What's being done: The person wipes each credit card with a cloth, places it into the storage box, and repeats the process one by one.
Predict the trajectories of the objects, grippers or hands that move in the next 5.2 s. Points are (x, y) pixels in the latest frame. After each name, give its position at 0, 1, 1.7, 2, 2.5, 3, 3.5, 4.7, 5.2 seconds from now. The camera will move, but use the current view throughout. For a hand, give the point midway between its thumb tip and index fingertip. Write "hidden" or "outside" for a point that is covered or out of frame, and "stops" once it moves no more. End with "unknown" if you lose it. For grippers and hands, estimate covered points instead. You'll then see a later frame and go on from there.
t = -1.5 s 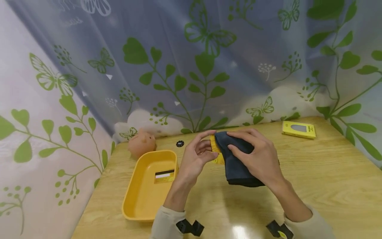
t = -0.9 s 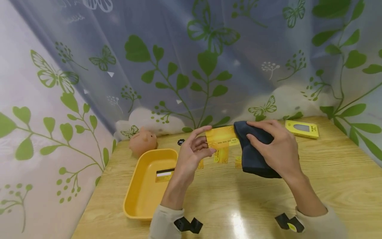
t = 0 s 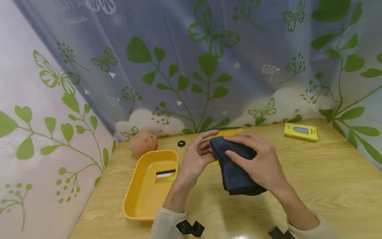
dark blue cloth: (238, 166) (244, 160) (263, 149) (248, 157) (236, 166) (252, 154) (263, 148) stops
yellow credit card: (227, 133) (217, 140) (222, 136) (218, 137) (229, 134) (221, 138) (222, 139) (220, 137) (221, 134)
left hand: (217, 141) (218, 141) (211, 138) (213, 139) (218, 141) (213, 139) (210, 137) stops
right hand: (225, 144) (229, 141) (250, 129) (237, 136) (222, 146) (240, 134) (252, 127) stops

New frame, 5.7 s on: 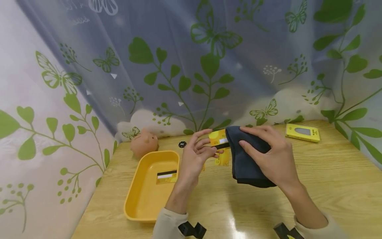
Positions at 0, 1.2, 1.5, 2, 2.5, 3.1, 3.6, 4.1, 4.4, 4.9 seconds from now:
dark blue cloth: (249, 157) (250, 156) (259, 152) (254, 155) (237, 166) (240, 164) (252, 156) (258, 152) (247, 160) (241, 163)
yellow credit card: (221, 139) (221, 139) (224, 137) (223, 138) (226, 134) (217, 137) (221, 138) (222, 134) (220, 135) (227, 132)
right hand: (239, 135) (240, 135) (249, 130) (243, 134) (225, 145) (227, 144) (241, 135) (248, 130) (235, 139) (229, 142)

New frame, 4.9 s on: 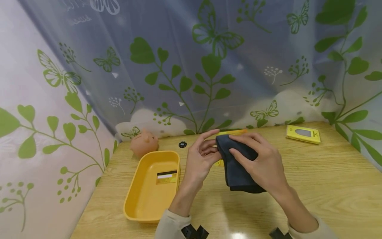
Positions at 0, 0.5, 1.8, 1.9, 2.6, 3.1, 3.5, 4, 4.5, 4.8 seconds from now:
dark blue cloth: (241, 164) (255, 156) (268, 150) (268, 150) (269, 149) (268, 150) (269, 149) (270, 148) (274, 147) (279, 146)
yellow credit card: (228, 133) (222, 137) (160, 161) (161, 163) (167, 173) (166, 175) (166, 175) (164, 181) stops
left hand: (220, 140) (211, 136) (151, 158) (153, 160) (161, 167) (161, 165) (160, 160) (164, 152) (206, 156) (224, 163)
right hand: (229, 143) (243, 134) (258, 127) (259, 127) (260, 126) (258, 126) (259, 126) (261, 125) (264, 124) (269, 122)

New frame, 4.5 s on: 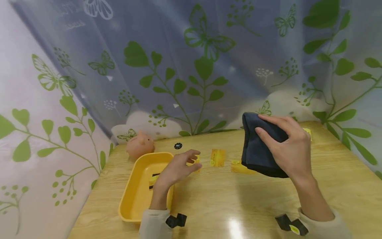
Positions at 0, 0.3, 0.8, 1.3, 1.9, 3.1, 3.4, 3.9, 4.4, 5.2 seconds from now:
dark blue cloth: (264, 146) (269, 145) (270, 144) (269, 145) (267, 146) (260, 160) (262, 162) (259, 167) (249, 172) (236, 176)
yellow credit card: (241, 167) (241, 167) (241, 167) (247, 171) (249, 177) (232, 158) (231, 155) (228, 151) (223, 155) hidden
left hand: (201, 156) (218, 163) (235, 162) (238, 169) (239, 177) (232, 153) (228, 150) (222, 148) (224, 150) (220, 151)
right hand: (255, 124) (259, 122) (262, 121) (259, 122) (258, 122) (248, 136) (249, 138) (244, 143) (235, 149) (222, 153)

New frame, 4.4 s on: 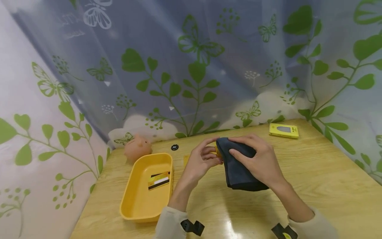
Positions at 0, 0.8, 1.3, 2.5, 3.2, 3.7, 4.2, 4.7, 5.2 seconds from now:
dark blue cloth: (242, 165) (231, 168) (231, 168) (246, 161) (221, 167) (230, 163) (252, 154) (235, 161) (228, 165)
yellow credit card: (218, 151) hidden hidden (212, 148) (211, 142) (205, 150) (206, 146) (207, 149) (203, 151)
left hand: (219, 146) (216, 148) (210, 148) (204, 147) (206, 147) (203, 147) (197, 146) (203, 146) (205, 148)
right hand: (229, 144) (217, 149) (217, 149) (233, 141) (208, 149) (216, 144) (239, 134) (222, 142) (214, 146)

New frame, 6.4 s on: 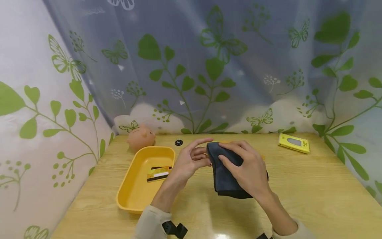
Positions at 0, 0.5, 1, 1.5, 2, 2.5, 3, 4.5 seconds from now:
dark blue cloth: (231, 171) (242, 168) (257, 167) (255, 168) (252, 168) (250, 168) (240, 169) (234, 172)
left hand: (210, 147) (208, 146) (203, 145) (204, 147) (201, 146) (204, 144) (205, 143) (209, 151)
right hand: (218, 149) (228, 146) (245, 143) (243, 144) unknown

